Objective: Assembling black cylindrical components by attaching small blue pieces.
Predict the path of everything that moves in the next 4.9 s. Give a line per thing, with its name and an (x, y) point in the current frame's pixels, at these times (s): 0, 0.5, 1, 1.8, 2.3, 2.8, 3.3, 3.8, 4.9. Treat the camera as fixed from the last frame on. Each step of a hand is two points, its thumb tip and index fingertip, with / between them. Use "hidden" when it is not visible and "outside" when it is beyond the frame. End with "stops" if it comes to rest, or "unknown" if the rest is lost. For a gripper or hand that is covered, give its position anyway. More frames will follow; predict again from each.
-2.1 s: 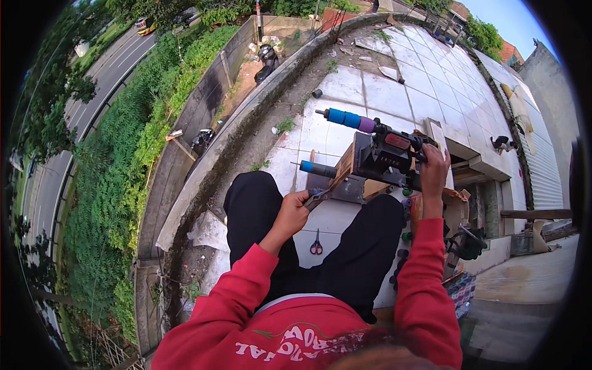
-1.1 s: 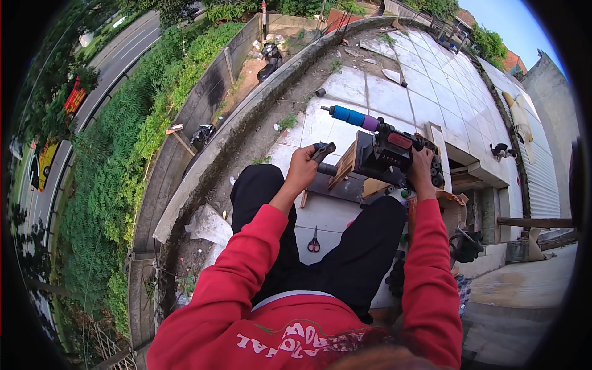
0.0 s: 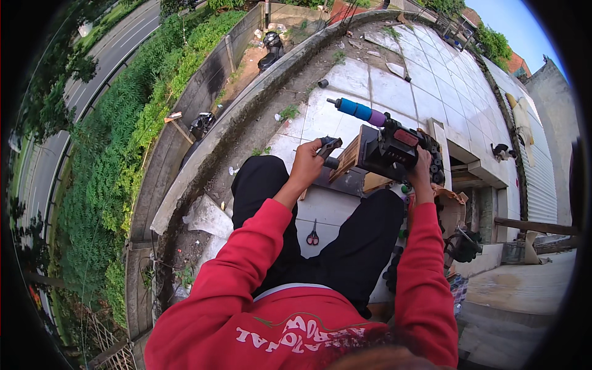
black crank handle of the winding machine: (421, 150) (427, 144) (419, 165) (419, 163) (427, 143) (415, 167) (426, 143) (425, 167) (426, 143)
right hand: (407, 159)/(410, 144) (428, 148)/(429, 140) (407, 171)/(411, 156) (405, 167)/(411, 148) (427, 144)/(428, 136) (408, 172)/(411, 159) (419, 141)/(419, 134) (424, 170)/(427, 160) (426, 144)/(426, 135)

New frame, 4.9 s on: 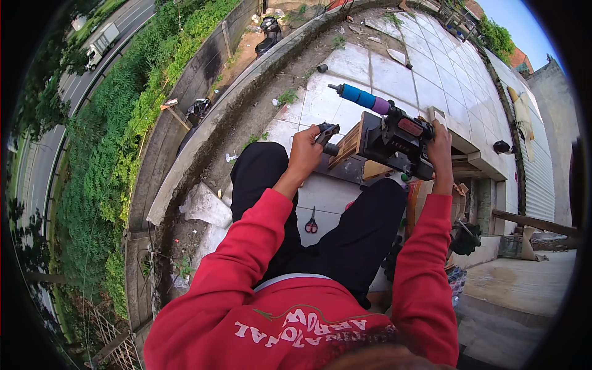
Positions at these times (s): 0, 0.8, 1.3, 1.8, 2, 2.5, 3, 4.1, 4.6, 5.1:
black crank handle of the winding machine: (430, 134) (430, 133) (418, 159) (431, 133) (418, 147) (433, 135) (420, 148) (419, 153) (430, 145) (433, 149)
left hand: (315, 143)/(331, 130) (323, 145)/(335, 136) (324, 144)/(336, 135) (322, 143)/(336, 132) (318, 143)/(332, 131) (322, 142)/(335, 130) (324, 142)/(338, 130) (328, 141)/(338, 133) (327, 139)/(337, 130) (320, 127)/(330, 127)
right hand: (430, 135)/(430, 126) (430, 135)/(429, 127) (412, 162)/(414, 152) (423, 133)/(423, 124) (406, 152)/(408, 137) (433, 140)/(435, 129) (411, 152)/(410, 140) (408, 153)/(409, 142) (430, 149)/(432, 137) (432, 154)/(434, 144)

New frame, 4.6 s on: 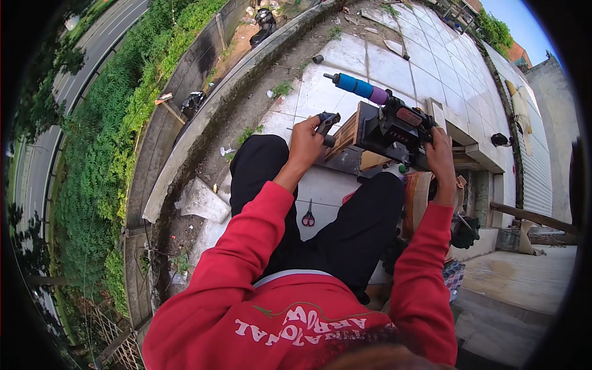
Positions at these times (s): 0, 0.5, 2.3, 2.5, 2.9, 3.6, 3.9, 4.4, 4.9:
metal blade tool with dark blue handle: (327, 123) (317, 113) hidden hidden hidden (259, 172) (257, 145) (281, 120) (303, 98)
blue thread spool: hidden (306, 134) (266, 119) (259, 111) (262, 128) (271, 169) (272, 137) (289, 202) (305, 219)
black crank handle of the winding machine: (427, 136) (431, 140) (425, 145) (425, 145) (423, 159) stops
left hand: (322, 130)/(332, 120) (315, 118)/(325, 118) (259, 119)/(261, 117) (251, 114)/(252, 113) (223, 110)/(222, 110) (259, 177)/(267, 175) (264, 145)/(275, 148) (281, 205)/(277, 203) (300, 109)/(304, 106)
right hand: (428, 140)/(430, 128) (430, 145)/(433, 135) (424, 136)/(430, 125) (425, 139)/(430, 128) (422, 155)/(439, 137) (287, 177)/(278, 154) (284, 177)/(279, 171) (295, 217)/(296, 218) (318, 223)/(312, 212)

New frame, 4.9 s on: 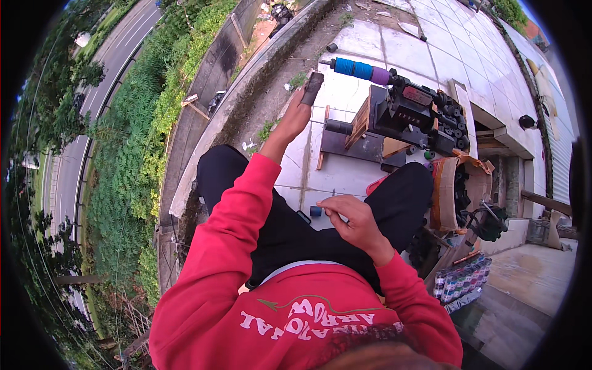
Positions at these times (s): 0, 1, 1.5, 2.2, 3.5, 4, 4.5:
metal blade tool with dark blue handle: (313, 89) (335, 130) (338, 141) (334, 137) (333, 135) (330, 133) (334, 129)
black crank handle of the winding machine: (442, 142) (442, 142) (438, 133) (438, 134) (441, 99) (444, 128) (441, 115)
left hand: (311, 99)/(316, 96) (341, 134)/(346, 132) (341, 143)/(349, 140) (340, 137)/(348, 131) (337, 135)/(343, 132) (333, 136)/(341, 130) (335, 132)/(342, 126)
right hand: (330, 212)/(323, 202) (348, 156)/(345, 145) (444, 135)/(444, 118) (445, 130)/(446, 115) (442, 100)/(439, 90) (446, 128)/(445, 115) (431, 116)/(431, 110)

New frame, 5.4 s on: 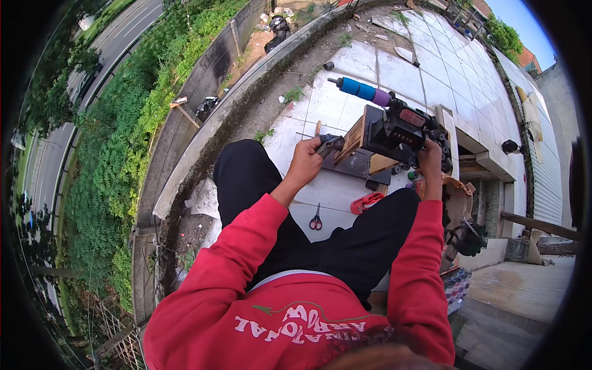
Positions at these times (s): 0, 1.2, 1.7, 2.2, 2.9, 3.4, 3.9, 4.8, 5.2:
black thread spool: hidden hidden (334, 162) (336, 163) (328, 168) (326, 165) (323, 165) stops
black crank handle of the winding machine: (426, 144) (429, 154) (428, 161) stops
right hand: (417, 143)/(417, 134) (424, 148)/(431, 135) (328, 169)/(341, 155) (330, 173)/(344, 166) (332, 165)/(333, 160) (330, 159)/(329, 159) (336, 162)/(334, 163) (339, 162)/(337, 158) (332, 165)/(334, 160)

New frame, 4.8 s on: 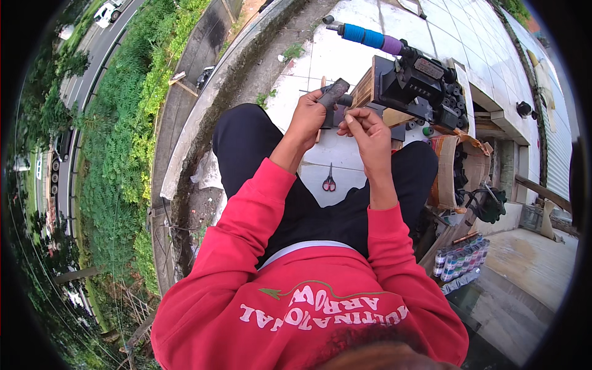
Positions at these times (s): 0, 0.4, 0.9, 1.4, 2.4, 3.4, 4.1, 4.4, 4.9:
metal blade tool with dark blue handle: (334, 93) (335, 96) (336, 96) (342, 101) (336, 93) (331, 103) (321, 109) (330, 110) (326, 119)
black thread spool: (327, 120) (329, 122) (329, 123) (330, 125) (331, 127) (330, 121) (311, 155) stops
left hand: (336, 98)/(344, 96) (336, 99)/(342, 101) (337, 100)/(343, 102) (342, 106)/(347, 108) (340, 101)/(347, 103) (345, 122)/(345, 100) (322, 125)/(324, 118) (338, 118)/(346, 109) (330, 121)/(336, 115)
right hand: (349, 120)/(346, 115) (341, 123)/(343, 118) (345, 123)/(346, 118) (342, 123)/(343, 118) (337, 118)/(338, 113) (355, 110)/(354, 106) (346, 125)/(344, 124) (340, 131)/(338, 128) (351, 135)/(351, 133)

